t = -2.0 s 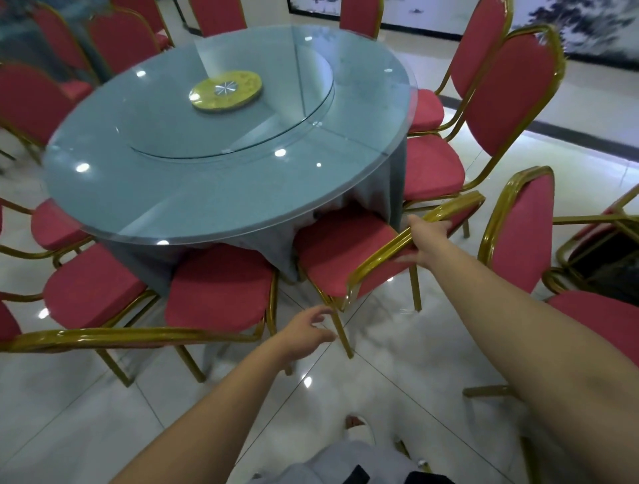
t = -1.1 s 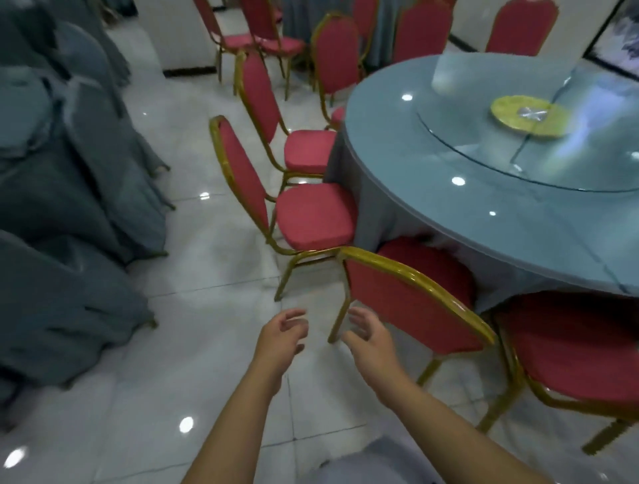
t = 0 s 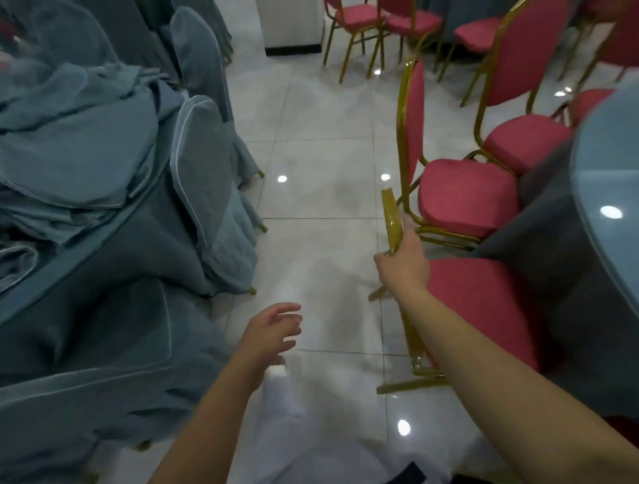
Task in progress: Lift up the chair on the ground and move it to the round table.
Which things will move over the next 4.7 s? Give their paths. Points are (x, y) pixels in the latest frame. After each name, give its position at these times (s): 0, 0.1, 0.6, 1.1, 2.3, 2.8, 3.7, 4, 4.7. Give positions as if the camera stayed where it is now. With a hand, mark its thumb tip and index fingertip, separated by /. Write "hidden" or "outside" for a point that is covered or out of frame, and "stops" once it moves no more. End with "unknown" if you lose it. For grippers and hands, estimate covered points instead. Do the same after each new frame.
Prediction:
red banquet chair with gold frame: (439, 289) (449, 291) (443, 294) (437, 312) (390, 338) (444, 326) (486, 313) (482, 320) (480, 300)
left hand: (297, 319)/(302, 311) (301, 275)/(306, 269) (361, 208)/(388, 174) (383, 212)/(397, 214) (316, 204)/(323, 219) (381, 200)/(395, 220) (426, 199)/(455, 202) (411, 181)/(447, 170) (374, 63)/(384, 52)
right hand: (377, 255)/(402, 215) (386, 250)/(396, 221) (386, 244)/(396, 243) (388, 245)/(424, 228) (308, 260)/(344, 293) (389, 271)/(434, 284) (451, 255)/(482, 257) (436, 185)/(454, 179) (389, 78)/(401, 70)

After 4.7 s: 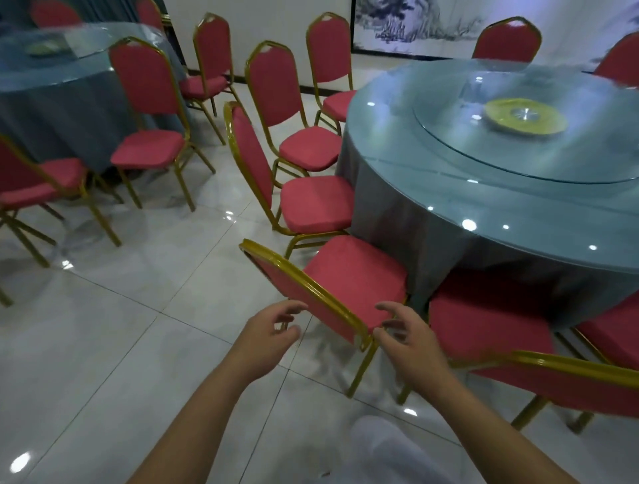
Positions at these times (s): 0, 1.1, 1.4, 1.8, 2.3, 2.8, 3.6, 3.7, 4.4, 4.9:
red banquet chair with gold frame: (288, 190) (288, 190) (288, 190) (288, 190) (289, 184) (294, 195) (301, 172) stops
left hand: (298, 323)/(309, 305) (199, 192)/(206, 182) (167, 147)/(174, 139) (191, 109)/(200, 100) (232, 103)/(250, 98) (236, 104)/(239, 115) (242, 92)/(246, 97) (239, 93)/(245, 95) (212, 133)/(221, 135) (219, 192)/(225, 194)
right hand: (372, 328)/(372, 305) (238, 180)/(239, 172) (202, 154)/(204, 143) (212, 134)/(229, 129) (219, 122)/(236, 120) (235, 136)/(244, 133) (246, 111)/(252, 109) (241, 110)/(255, 108) (211, 130)/(216, 124) (197, 188)/(199, 180)

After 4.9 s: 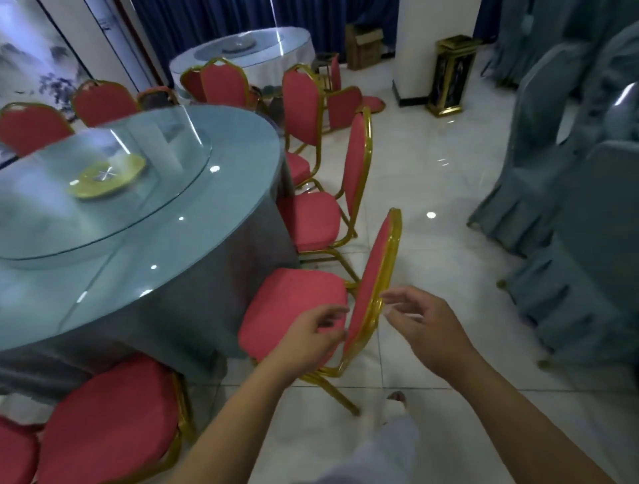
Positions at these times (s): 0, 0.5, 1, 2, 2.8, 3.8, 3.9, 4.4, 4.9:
red banquet chair with gold frame: (105, 434) (105, 434) (105, 434) (105, 434) (105, 434) (83, 460) (86, 455) (123, 460) (124, 452)
red banquet chair with gold frame: (329, 304) (329, 304) (330, 300) (273, 327) (272, 318) (249, 333) stops
left hand: (346, 331)/(352, 311) (426, 205)/(408, 191) (391, 276)/(384, 256) (270, 352)/(265, 348) (261, 357)/(218, 352) outside outside outside outside
right hand: (383, 309)/(377, 301) (451, 199)/(444, 188) (405, 234)/(392, 234) (334, 278)/(333, 283) (298, 276)/(283, 272) outside outside outside outside

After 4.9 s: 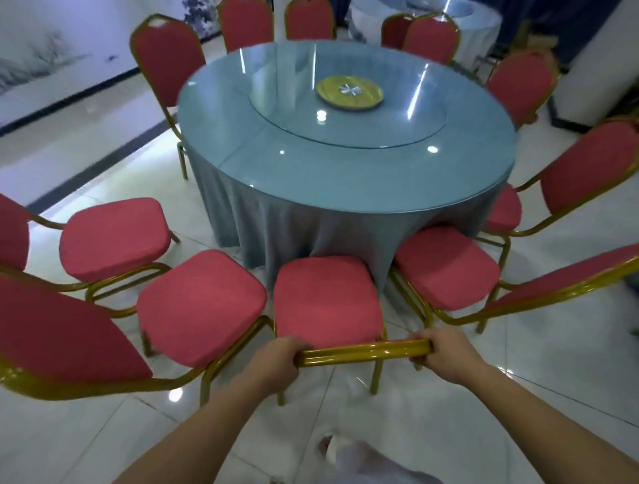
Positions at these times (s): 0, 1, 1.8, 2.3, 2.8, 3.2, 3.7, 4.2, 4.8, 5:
red banquet chair with gold frame: (337, 324) (324, 298) (322, 290) stops
red banquet chair with gold frame: (80, 237) (80, 237) (80, 237) (80, 237) (80, 237) (80, 237) (69, 225) (91, 221) (129, 179) (139, 172)
left hand: (292, 361)/(315, 356) (268, 308)/(279, 293) (166, 386)/(168, 365) outside outside outside outside outside (3, 83)/(15, 82) (13, 77)/(28, 80)
right hand: (414, 359)/(406, 353) (379, 325)/(373, 324) (210, 321)/(199, 316) outside outside outside outside outside outside outside/(3, 86)

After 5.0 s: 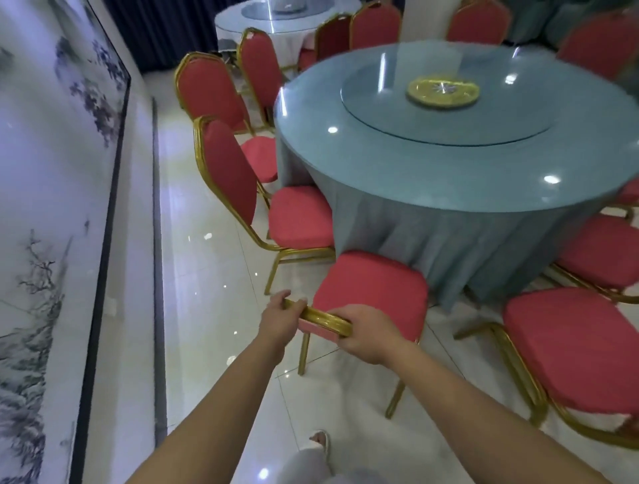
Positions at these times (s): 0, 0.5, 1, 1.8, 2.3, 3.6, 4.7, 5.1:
red banquet chair with gold frame: (579, 354) (579, 354) (579, 354) outside (630, 394) (528, 313) (528, 313) hidden
left hand: (303, 297)/(292, 290) (404, 332)/(419, 326) (572, 380)/(580, 373) outside outside (523, 423)/(533, 408) (283, 287)/(286, 291) (162, 228)/(167, 224)
right hand: (337, 337)/(323, 319) (429, 373)/(430, 358) outside outside outside (552, 431)/(521, 391) (288, 263)/(291, 255) (214, 191)/(212, 188)

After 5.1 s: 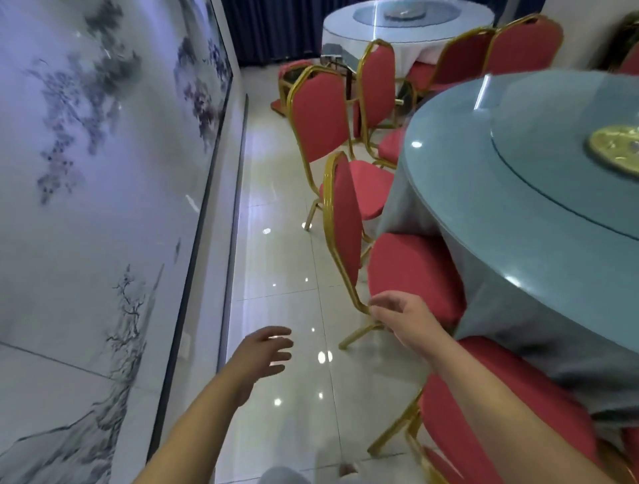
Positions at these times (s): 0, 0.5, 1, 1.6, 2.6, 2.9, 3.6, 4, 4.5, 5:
red banquet chair with gold frame: (384, 110) (384, 110) (384, 110) (384, 110) (384, 110) (395, 102) (424, 106) (426, 109) (423, 116) (423, 116)
left hand: (287, 344)/(293, 336) (233, 221)/(239, 219) (243, 134)/(248, 134) (237, 100)/(241, 100) (344, 33)/(347, 37) (372, 32)/(374, 43) (416, 37)/(420, 46) (420, 34)/(429, 34) (357, 59)/(367, 66) (329, 76)/(329, 79)
right hand: (369, 309)/(366, 303) (293, 196)/(290, 194) (279, 149)/(277, 145) (273, 73)/(273, 70) (350, 53)/(367, 55) (366, 62)/(375, 58) (396, 51)/(409, 47) (397, 48)/(407, 48) (354, 55)/(358, 59) (311, 58)/(307, 80)

